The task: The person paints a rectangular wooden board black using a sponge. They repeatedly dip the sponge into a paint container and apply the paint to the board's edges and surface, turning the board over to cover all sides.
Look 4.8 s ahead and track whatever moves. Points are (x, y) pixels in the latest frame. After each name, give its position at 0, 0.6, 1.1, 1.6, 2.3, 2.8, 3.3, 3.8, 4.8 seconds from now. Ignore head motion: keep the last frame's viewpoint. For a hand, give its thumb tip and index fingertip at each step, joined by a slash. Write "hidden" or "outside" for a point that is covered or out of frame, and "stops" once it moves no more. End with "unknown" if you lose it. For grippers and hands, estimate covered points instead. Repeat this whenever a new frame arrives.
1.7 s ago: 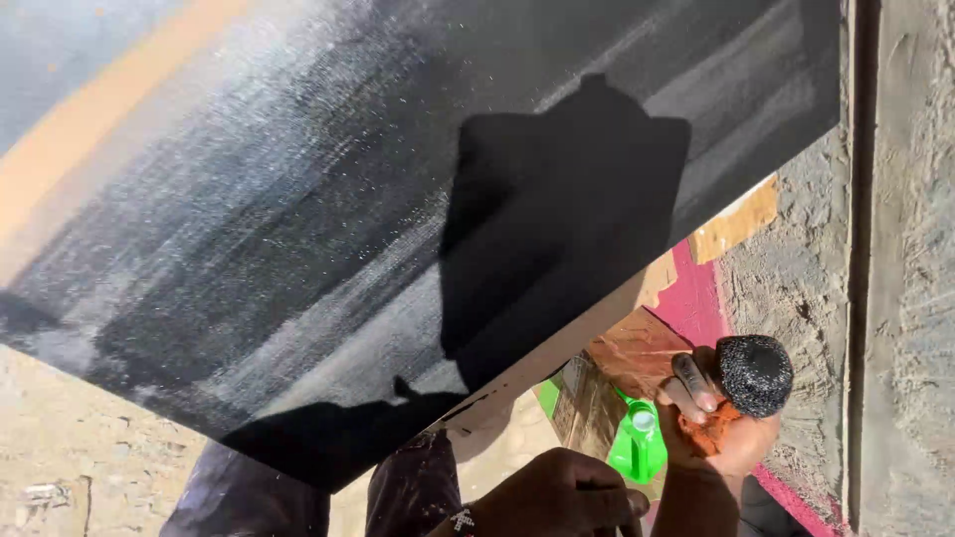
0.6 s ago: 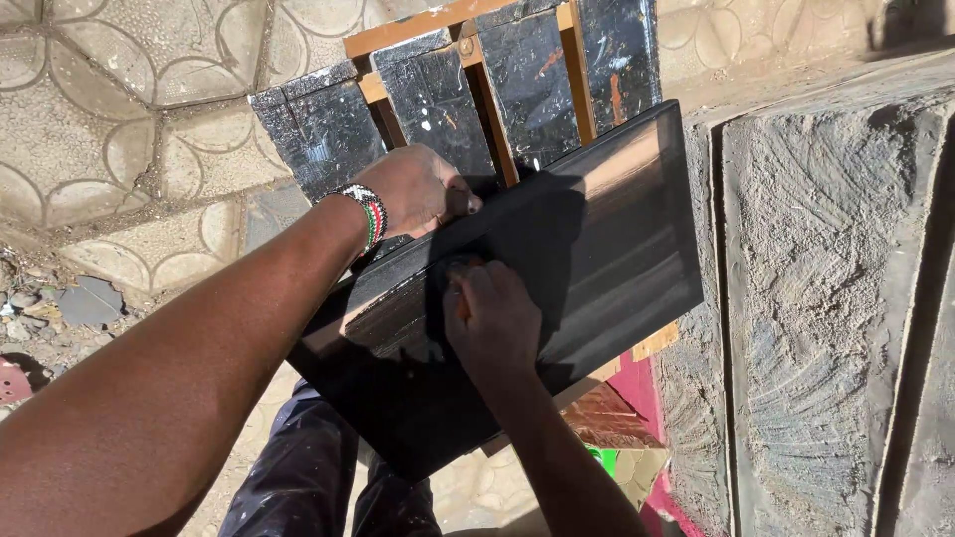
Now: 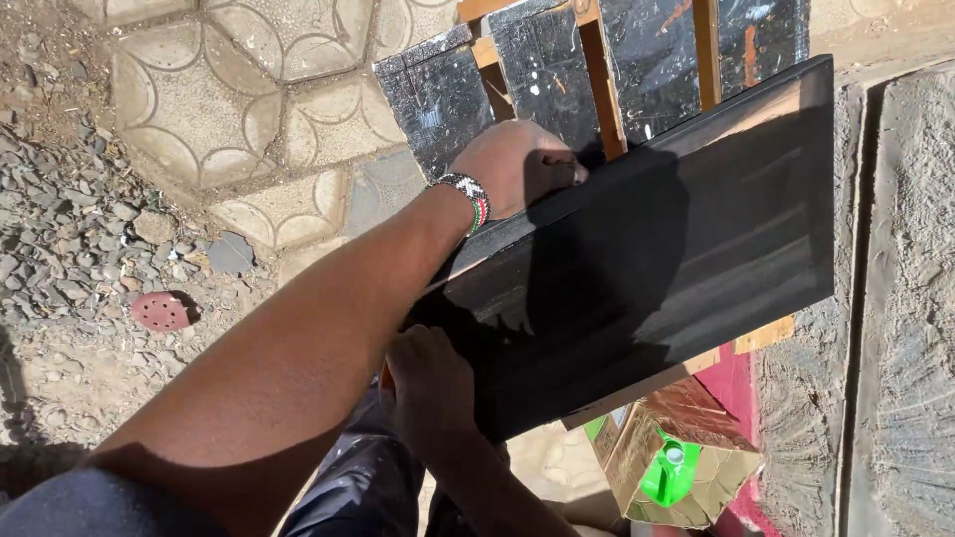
black painted wooden board: (612, 257) (617, 253) (609, 261) (627, 257) (599, 274) (604, 276) (580, 304) stops
orange sponge with black paint: (389, 370) (398, 350) (911, 61) (418, 315) (648, 204) (884, 76) (640, 356) (608, 423) (560, 366)
left hand: (591, 176)/(580, 180) (586, 175)/(530, 187) (577, 179)/(550, 191) (574, 186)/(547, 202) (573, 195)/(513, 198) (576, 199)/(525, 213) (567, 159)/(552, 195) (584, 510)/(598, 515) (549, 402)/(548, 407)
right hand: (394, 378)/(400, 367) (408, 359)/(400, 339) (923, 44)/(942, 42) (407, 318)/(422, 322) (643, 196)/(639, 186) (893, 63)/(905, 60) (645, 348)/(654, 342) (609, 425)/(610, 413) (575, 361)/(569, 357)

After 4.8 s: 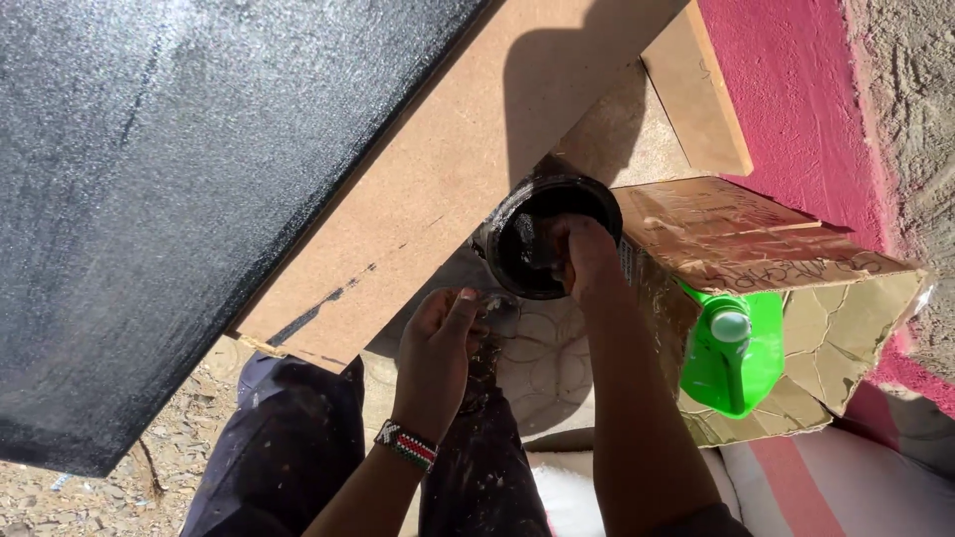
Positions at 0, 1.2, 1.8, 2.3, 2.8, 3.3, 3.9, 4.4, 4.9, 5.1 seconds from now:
orange sponge with black paint: (543, 245) (790, 322) outside (45, 402) outside outside outside (210, 308) (252, 194) outside
left hand: (469, 289)/(484, 300) (500, 343)/(532, 269) (228, 443)/(270, 451) unknown
right hand: (563, 229)/(553, 227) (847, 281)/(756, 261) outside (257, 296)/(229, 281) outside outside/(3, 483) outside (217, 276)/(197, 230) (241, 168)/(237, 143) (15, 528)/outside

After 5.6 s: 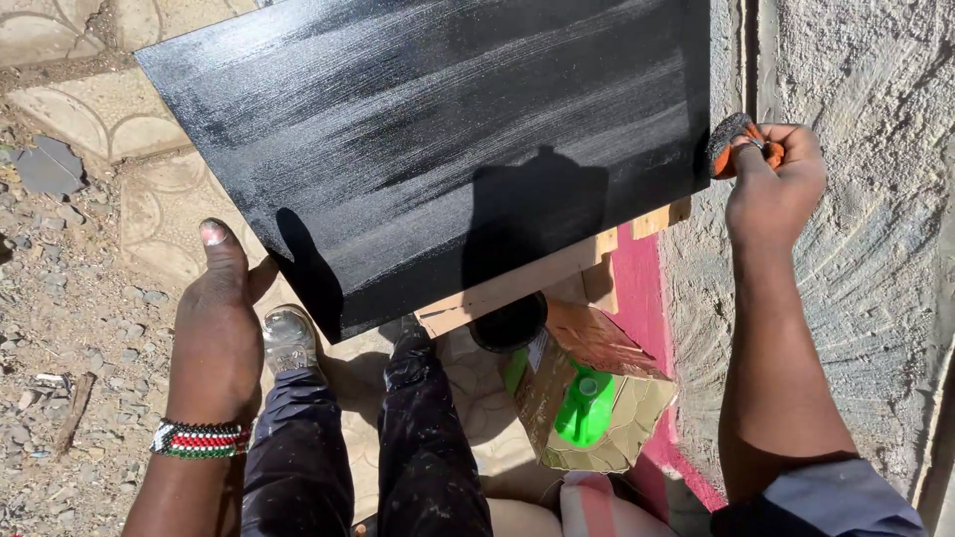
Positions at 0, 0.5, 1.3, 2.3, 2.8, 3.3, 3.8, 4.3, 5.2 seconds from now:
black painted wooden board: (448, 134) (448, 134) (448, 134) (448, 134) (441, 155) (436, 154) (462, 155) (447, 149) (455, 123)
orange sponge with black paint: (737, 148) (236, 372) (458, 364) (534, 345) (530, 351) (587, 297) (618, 252) (463, 334) (487, 300)
left hand: (214, 217)/(255, 245) (123, 208)/(221, 236) (455, 413)/(460, 409) (409, 353)/(438, 344) (287, 334)/(326, 312) (265, 324)/(312, 311) (249, 317)/(294, 304) (259, 314)/(306, 314) (438, 335)/(459, 339)
right hand: (746, 143)/(750, 135) (244, 394)/(246, 360) (471, 369)/(470, 358) (547, 350)/(549, 341) (553, 346)/(553, 343) (601, 306)/(601, 293) (629, 264)/(636, 256) (472, 330)/(485, 314) (487, 295)/(490, 304)

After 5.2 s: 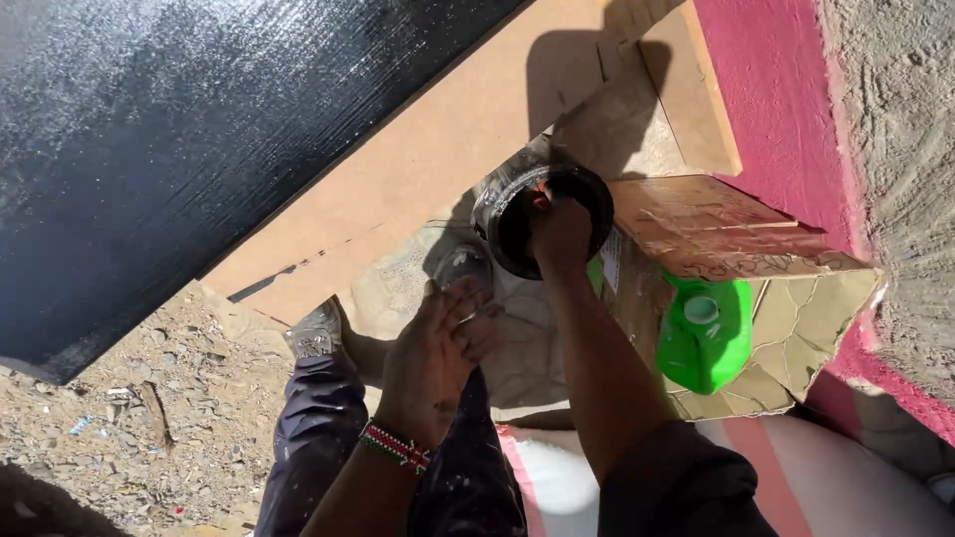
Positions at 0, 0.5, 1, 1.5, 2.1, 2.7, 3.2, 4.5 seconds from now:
orange sponge with black paint: (534, 203) (546, 233) (543, 247) (626, 203) outside outside outside outside
left hand: (428, 282)/(478, 276) (422, 296)/(469, 290) (444, 327)/(474, 317) (223, 388)/(316, 382) outside outside unknown
right hand: (531, 196)/(541, 208) (570, 223)/(560, 218) (540, 217)/(545, 222) (680, 169)/(593, 150) outside unknown

